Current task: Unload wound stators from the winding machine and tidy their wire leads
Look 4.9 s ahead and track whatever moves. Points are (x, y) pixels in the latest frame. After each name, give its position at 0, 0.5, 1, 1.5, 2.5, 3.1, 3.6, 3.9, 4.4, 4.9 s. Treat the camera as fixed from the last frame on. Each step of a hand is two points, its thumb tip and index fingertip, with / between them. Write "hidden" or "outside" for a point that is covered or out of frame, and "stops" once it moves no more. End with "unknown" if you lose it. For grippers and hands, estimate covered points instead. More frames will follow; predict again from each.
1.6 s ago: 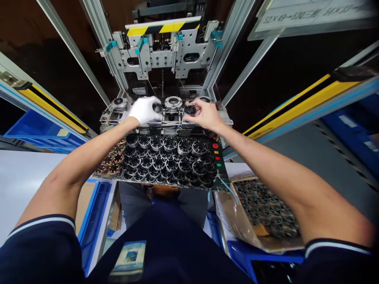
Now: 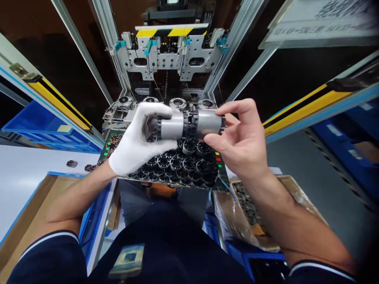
unwound steel stator with black end caps: (169, 127) (167, 143) (166, 142) (181, 88) (180, 96) (178, 102) stops
unwound steel stator with black end caps: (208, 124) (201, 146) (195, 144) (211, 89) (212, 99) (197, 100) stops
left hand: (179, 147)/(171, 104) (172, 166)/(171, 130) (171, 161)/(169, 128) (173, 99)/(187, 76) (181, 106)/(183, 92) (155, 94)/(153, 76) (144, 106)/(140, 92) (122, 110)/(120, 96) unknown
right hand: (199, 142)/(216, 115) (186, 171)/(202, 128) (188, 160)/(193, 122) (200, 101)/(207, 80) (206, 110)/(206, 98) (201, 121)/(203, 99) (182, 109)/(183, 99) (179, 110)/(180, 97) (218, 167)/(222, 163) (215, 170)/(220, 167)

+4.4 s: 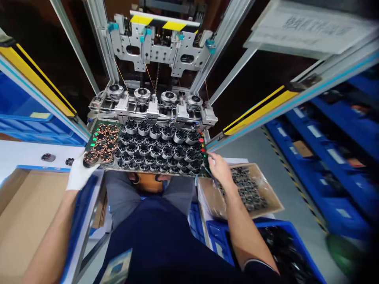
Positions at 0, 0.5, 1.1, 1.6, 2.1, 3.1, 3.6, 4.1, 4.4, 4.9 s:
copper-wound stator with wire leads: hidden hidden (136, 195) (141, 200) (137, 191) (139, 191) (148, 206) (144, 207) (150, 211) (150, 213)
right hand: (203, 156)/(206, 152) (200, 158)/(204, 155) (147, 199)/(137, 192) (152, 207)/(152, 209) (158, 204)/(155, 208) (154, 215)/(161, 221) (150, 195)/(152, 198) (154, 204)/(152, 193) (155, 206)/(148, 194) (158, 204)/(163, 210)

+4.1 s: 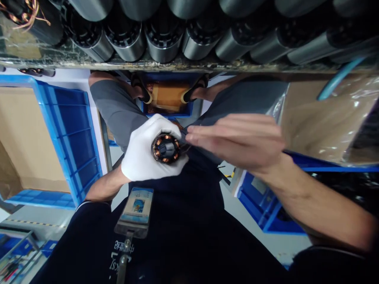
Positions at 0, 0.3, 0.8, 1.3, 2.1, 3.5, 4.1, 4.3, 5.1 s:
copper-wound stator with wire leads: (166, 148) (176, 151) (176, 152) (190, 155) (194, 154) hidden hidden hidden hidden
copper-wound stator with wire leads: (25, 14) (25, 14) (25, 14) (25, 14) (25, 14) (47, 27) (121, 121) (132, 127) (171, 131)
left hand: (180, 150)/(179, 139) (177, 149)/(182, 139) (186, 135)/(184, 146) (197, 166)/(195, 166) (195, 159)/(203, 156) (73, 48)/(34, 33) (150, 146)/(142, 87) (167, 152)/(159, 116) (193, 145)/(178, 106)
right hand: (188, 147)/(185, 124) (189, 147)/(174, 124) (202, 153)/(215, 164) (207, 159)/(219, 171) (202, 173)/(202, 162) (186, 159)/(174, 150) unknown

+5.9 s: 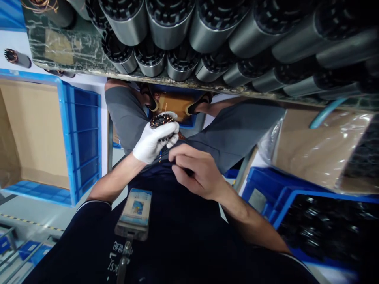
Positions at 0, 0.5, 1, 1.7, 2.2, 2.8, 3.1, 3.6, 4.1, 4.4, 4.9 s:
copper-wound stator with wire leads: (163, 122) (182, 151) (169, 152) (181, 157) (189, 158) (195, 164) (189, 165) (181, 143) (233, 4) hidden hidden
copper-wound stator with wire leads: (44, 5) (44, 5) (44, 5) (44, 5) (44, 5) (44, 5) (44, 5) (44, 5) (44, 5) (51, 14) (32, 76)
left hand: (183, 125)/(178, 120) (200, 161)/(194, 123) (180, 159)/(180, 150) (194, 158)/(197, 144) (194, 183)/(185, 153) (205, 172)/(196, 166) (199, 171)/(201, 158) (190, 163)/(190, 132) (132, 118)/(41, 16) (65, 39)/(26, 15) (51, 49)/(9, 34)
right hand: (176, 167)/(187, 177) (183, 137)/(186, 140) (193, 153)/(192, 155) (197, 155)/(211, 163) (206, 159)/(214, 170) (207, 180)/(218, 183) (213, 177)/(219, 175) (213, 163)/(229, 145) unknown

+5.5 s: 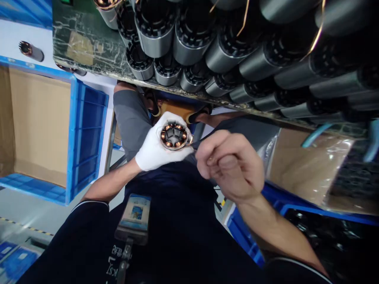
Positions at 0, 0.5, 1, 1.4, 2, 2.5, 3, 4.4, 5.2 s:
copper-wound stator with wire leads: (174, 136) (187, 148) (182, 141) (169, 130) (179, 157) (179, 156) (184, 157) (195, 164) (195, 174)
left hand: (198, 155)/(182, 129) (198, 163)/(195, 131) (199, 143)/(195, 140) (193, 141)/(181, 127) (193, 160)/(188, 143) (184, 156)/(185, 149) (193, 172)/(193, 137) unknown
right hand: (214, 157)/(206, 163) (200, 156)/(199, 162) (205, 167)/(213, 178) (184, 180)/(198, 191) (199, 138)/(205, 142) (202, 153)/(194, 142) (202, 168)/(198, 173) (204, 168)/(213, 177) (215, 176)/(229, 187)

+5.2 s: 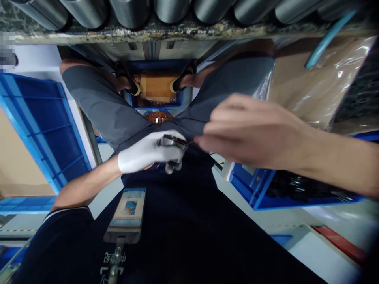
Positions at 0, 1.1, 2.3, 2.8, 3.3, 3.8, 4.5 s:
copper-wound stator with wire leads: hidden hidden hidden (101, 116) (123, 120) (125, 112) (129, 101)

